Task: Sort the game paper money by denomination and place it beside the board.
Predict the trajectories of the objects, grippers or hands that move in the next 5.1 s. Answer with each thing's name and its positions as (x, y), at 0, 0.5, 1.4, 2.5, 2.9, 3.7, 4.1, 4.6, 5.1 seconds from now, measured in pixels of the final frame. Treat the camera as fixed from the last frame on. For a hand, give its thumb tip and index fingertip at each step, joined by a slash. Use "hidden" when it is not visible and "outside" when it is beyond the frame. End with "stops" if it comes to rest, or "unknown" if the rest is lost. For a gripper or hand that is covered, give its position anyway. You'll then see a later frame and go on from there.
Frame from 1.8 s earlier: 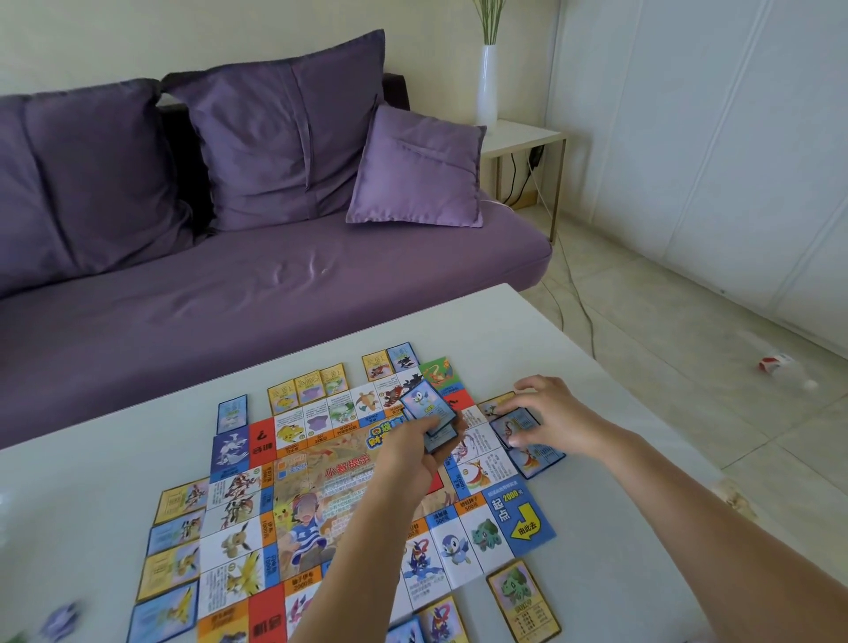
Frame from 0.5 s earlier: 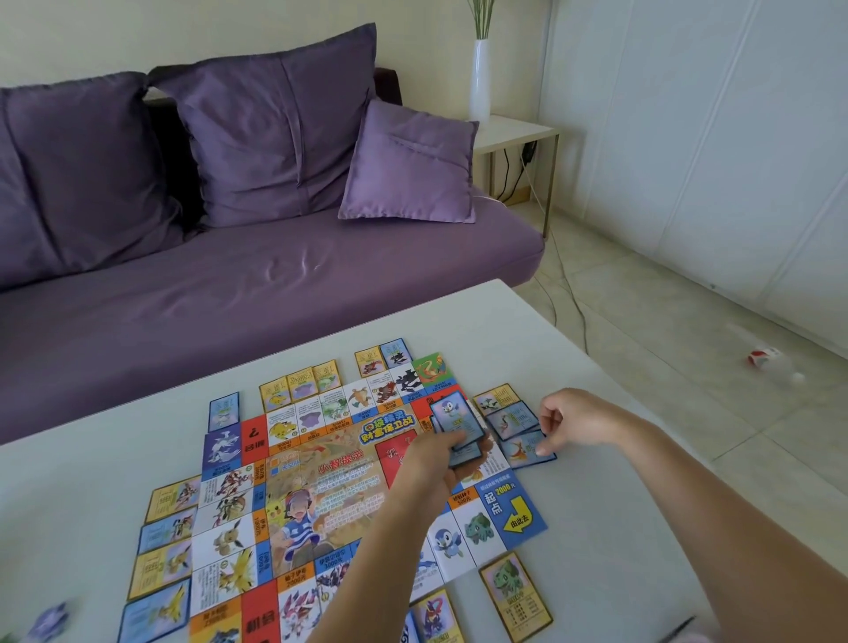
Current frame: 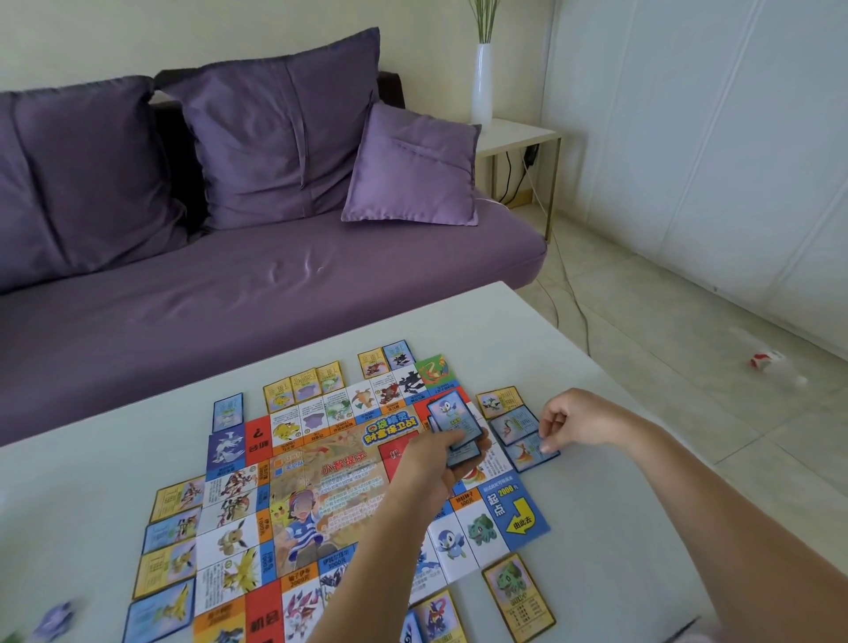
blue penguin game card: (453, 416) (424, 420) (429, 430) (483, 590) (482, 599) (486, 603) (486, 603) (486, 603) hidden
blue game card with orange creature: hidden hidden (371, 498) (416, 628) (416, 630) (433, 599) (425, 519) (447, 337) (420, 337)
blue game card with yellow-orange creature: hidden hidden hidden hidden hidden (380, 586) (369, 536) (340, 426) (326, 416)
left hand: (464, 436)/(471, 433) (436, 437)/(445, 434) (382, 483)/(394, 488) (415, 621)/(419, 614) (414, 623)/(417, 617) (430, 589)/(421, 595) (411, 518)/(402, 551) (348, 440)/(352, 414) (333, 424)/(338, 405)
right hand: (539, 454)/(542, 439) (504, 397)/(493, 389) (423, 425)/(428, 435) (472, 584)/(502, 590) (472, 594)/(513, 603) (437, 573)/(442, 581) (422, 501)/(419, 515) (455, 341)/(455, 336) (423, 338)/(426, 320)

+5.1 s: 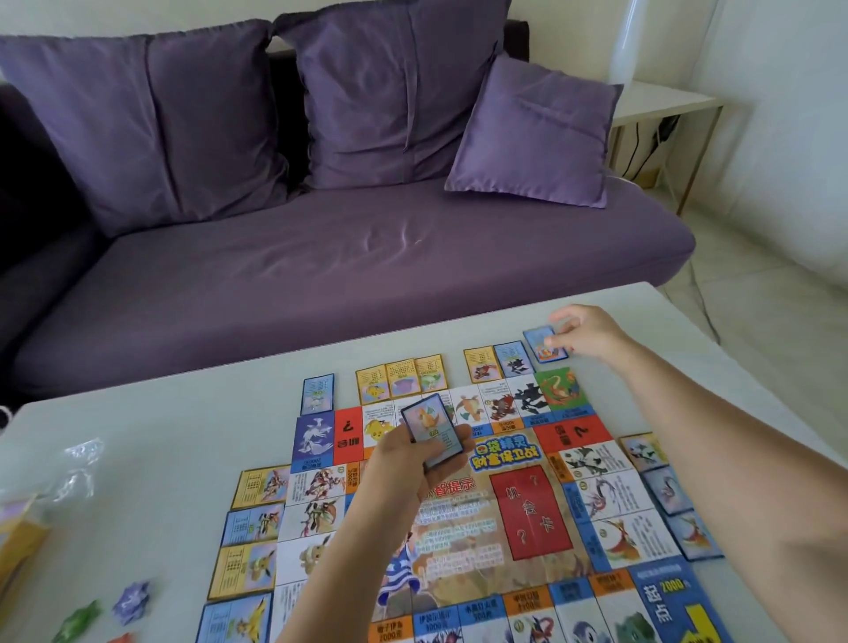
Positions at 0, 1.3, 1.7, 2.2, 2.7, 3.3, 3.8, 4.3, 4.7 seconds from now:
blue game card with yellow-orange creature: (432, 428) (445, 429) (435, 389) (459, 349) (459, 364) stops
left hand: (441, 440)/(446, 417) (442, 420)/(442, 425) (446, 406)/(441, 402) (439, 403)/(442, 365) (438, 416)/(440, 374) (446, 409)/(443, 377) (426, 395)/(410, 369) (406, 383)/(403, 376) (299, 497)/(289, 547)
right hand: (546, 344)/(549, 321) (550, 322)/(561, 316) (448, 387)/(448, 384) (464, 331)/(458, 324) (459, 347)/(454, 338) (457, 360)/(452, 346) (459, 370)/(450, 365) (479, 358)/(472, 350) (474, 426)/(504, 455)

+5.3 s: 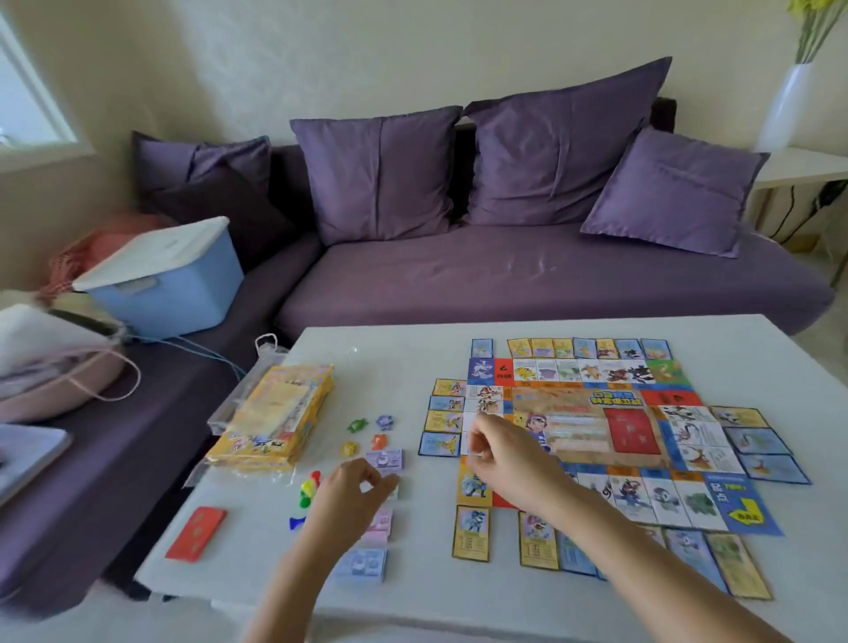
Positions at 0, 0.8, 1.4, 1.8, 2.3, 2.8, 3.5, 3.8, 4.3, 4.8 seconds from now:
stack of purple play money: (384, 460) (384, 460) (383, 462) (383, 458) (406, 464) (428, 515) (443, 633) (437, 603) (511, 580) (500, 565)
left hand: (392, 475)/(382, 488) (348, 478)/(356, 460) (350, 473)/(365, 472) (364, 463)/(363, 456) (364, 486)/(376, 475) (382, 514)/(382, 531) (432, 641)/outside (439, 618)/(461, 613) (526, 598)/(543, 592) (511, 561)/(526, 568)
right hand: (471, 452)/(471, 451) (374, 472)/(390, 451) (391, 456)/(389, 450) (383, 461)/(368, 464) (399, 464)/(383, 454) (403, 506)/(407, 486) (415, 597)/(413, 582) (438, 602)/(448, 563) (530, 599)/(533, 608) (616, 613)/(631, 613)

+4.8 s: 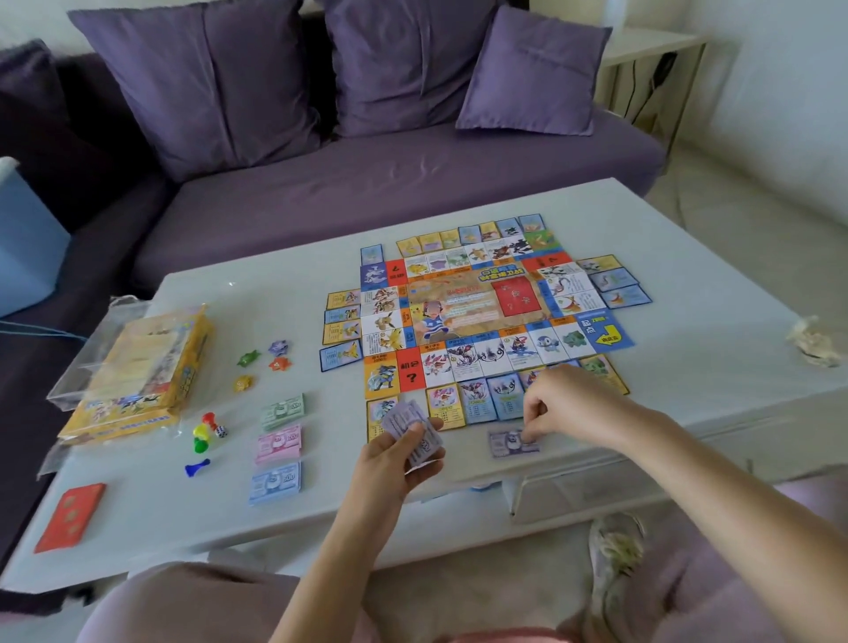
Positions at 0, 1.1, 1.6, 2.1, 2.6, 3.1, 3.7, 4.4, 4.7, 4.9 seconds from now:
stack of purple play money: (411, 432) (344, 362) (241, 344) (244, 343) (280, 329) (350, 252) (382, 238) (400, 250) (447, 262) (472, 276)
purple play banknote: hidden (366, 362) (303, 326) (307, 333) hidden hidden hidden (309, 331) stops
purple play banknote: hidden hidden hidden hidden (289, 308) (420, 205) (446, 219) stops
purple play banknote: hidden hidden hidden hidden hidden hidden hidden hidden (469, 265) (515, 273)
left hand: (420, 425)/(434, 426) (368, 359)/(365, 378) (239, 338)/(263, 336) (242, 337)/(263, 334) (300, 323)/(300, 338) (347, 244)/(366, 250) (377, 233)/(394, 235) (419, 243)/(414, 266) (480, 274)/(465, 282) (487, 256)/(486, 288)
right hand: (515, 438)/(527, 435) (362, 355)/(373, 360) (296, 320)/(312, 318) (302, 329)/(315, 316) (280, 296)/(286, 302) (428, 201)/(432, 204) (452, 219)/(463, 217) (426, 204)/(426, 209) (460, 269)/(453, 254) (517, 282)/(506, 275)

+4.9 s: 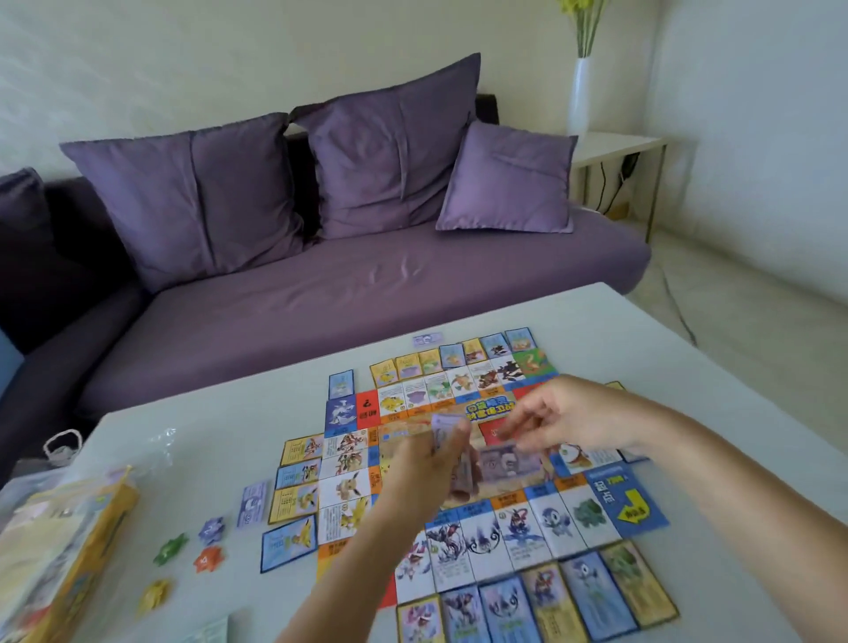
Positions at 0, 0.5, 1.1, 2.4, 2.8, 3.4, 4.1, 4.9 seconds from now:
stack of purple play money: (453, 448) (540, 449) (573, 454) (439, 550) (371, 570) (226, 594) (208, 601) (208, 598)
purple play banknote: (507, 463) (679, 392) (670, 407) stops
left hand: (471, 422)/(473, 463) (533, 426)/(562, 452) (569, 433)/(599, 459) (435, 534)/(450, 546) (360, 574)/(373, 596) (206, 607)/(232, 612) outside/(189, 636) outside
right hand: (513, 453)/(498, 442) (695, 400)/(700, 415) (688, 409)/(697, 413) (428, 579)/(398, 495) (358, 617)/(348, 512) (219, 578)/(205, 577) (208, 580)/(211, 576) outside

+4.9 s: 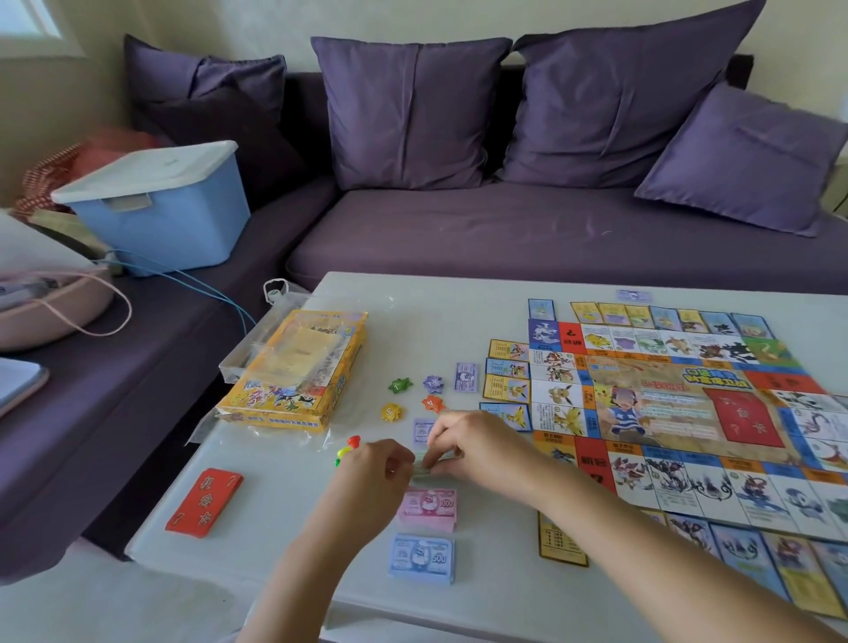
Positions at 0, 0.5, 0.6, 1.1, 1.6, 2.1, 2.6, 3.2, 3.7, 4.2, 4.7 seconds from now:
stack of green play money: (427, 471) (442, 465) (461, 475) (492, 495) (521, 590) outside (672, 609) (677, 612) (700, 624) (701, 618) (693, 608)
green play banknote: hidden hidden hidden hidden hidden hidden hidden (797, 639) outside stops
left hand: (400, 455)/(414, 449) (404, 450)/(434, 448) (417, 451)/(448, 449) (461, 474)/(477, 481) (519, 617)/outside outside (691, 631)/(704, 612) (672, 603)/(696, 620) (691, 612)/(719, 632) (693, 610)/(711, 621) (688, 604)/(706, 610)
right hand: (425, 468)/(418, 462) (448, 468)/(442, 461) (457, 476)/(455, 457) (475, 488)/(460, 454) (497, 574)/(485, 526) (552, 628)/(532, 590) (702, 618)/(710, 617) (786, 630)/(814, 638) outside/(760, 604) outside/(728, 609) outside/(748, 615)

